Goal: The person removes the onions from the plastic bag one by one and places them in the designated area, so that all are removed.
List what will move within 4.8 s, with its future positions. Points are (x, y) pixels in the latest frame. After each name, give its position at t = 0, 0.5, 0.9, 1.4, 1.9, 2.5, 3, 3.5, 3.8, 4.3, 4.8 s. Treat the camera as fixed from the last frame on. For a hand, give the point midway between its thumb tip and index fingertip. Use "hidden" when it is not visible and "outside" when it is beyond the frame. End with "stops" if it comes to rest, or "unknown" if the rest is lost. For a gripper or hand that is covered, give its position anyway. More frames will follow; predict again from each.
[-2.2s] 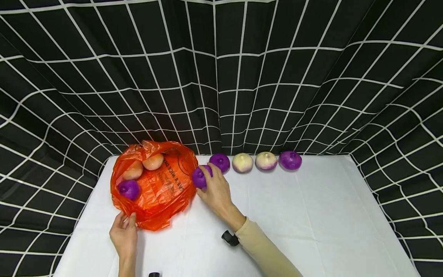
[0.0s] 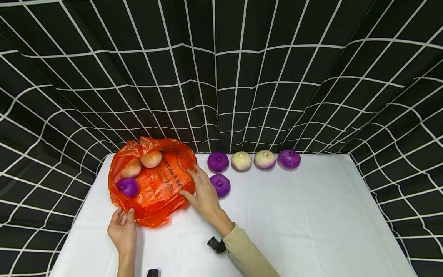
purple onion: (127, 187) (127, 187) (127, 187) (126, 185) (125, 188) (130, 187) (138, 190) (152, 191) (157, 192) (176, 187) (210, 174)
right hand: (188, 181) (159, 183) (144, 181) (134, 184) (129, 188) (136, 187) (143, 189) (157, 191) (162, 192) (180, 189) (216, 175)

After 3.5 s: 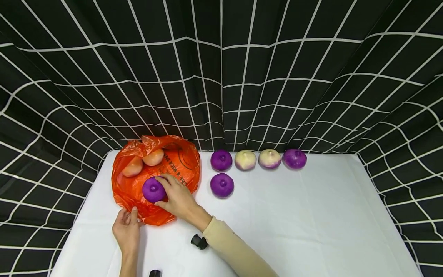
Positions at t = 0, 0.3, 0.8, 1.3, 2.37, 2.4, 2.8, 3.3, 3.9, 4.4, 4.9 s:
purple onion: (154, 190) (160, 191) (178, 187) (214, 173) (246, 184) stops
right hand: (160, 190) (165, 192) (183, 189) (220, 175) (251, 185) (251, 185) (252, 185) (248, 181) (198, 176) (175, 172) (163, 163)

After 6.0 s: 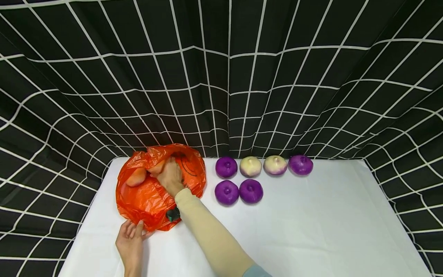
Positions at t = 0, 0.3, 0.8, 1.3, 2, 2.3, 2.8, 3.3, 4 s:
white onion: (158, 165) (155, 165) (153, 166) (154, 169) (169, 172) (177, 173) (201, 175) (226, 184) (281, 191)
right hand: (161, 168) (160, 167) (159, 168) (161, 170) (175, 171) (183, 173) (207, 175) (234, 185) (289, 193)

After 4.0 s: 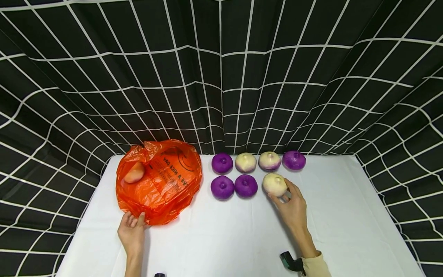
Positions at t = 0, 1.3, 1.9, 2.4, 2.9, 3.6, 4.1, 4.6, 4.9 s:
white onion: (134, 172) (134, 172) (134, 172) (134, 172) (134, 172) (133, 174) (137, 173) (139, 178) (147, 181)
right hand: (282, 187) (224, 187) (188, 184) (160, 175) (145, 174) (140, 178) (145, 179) (147, 180) (152, 182)

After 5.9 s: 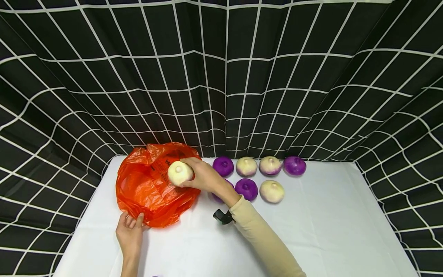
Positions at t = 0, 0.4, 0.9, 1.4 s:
white onion: (180, 174) (195, 173) (233, 163) (261, 172)
right hand: (184, 173) (200, 172) (239, 164) (267, 173)

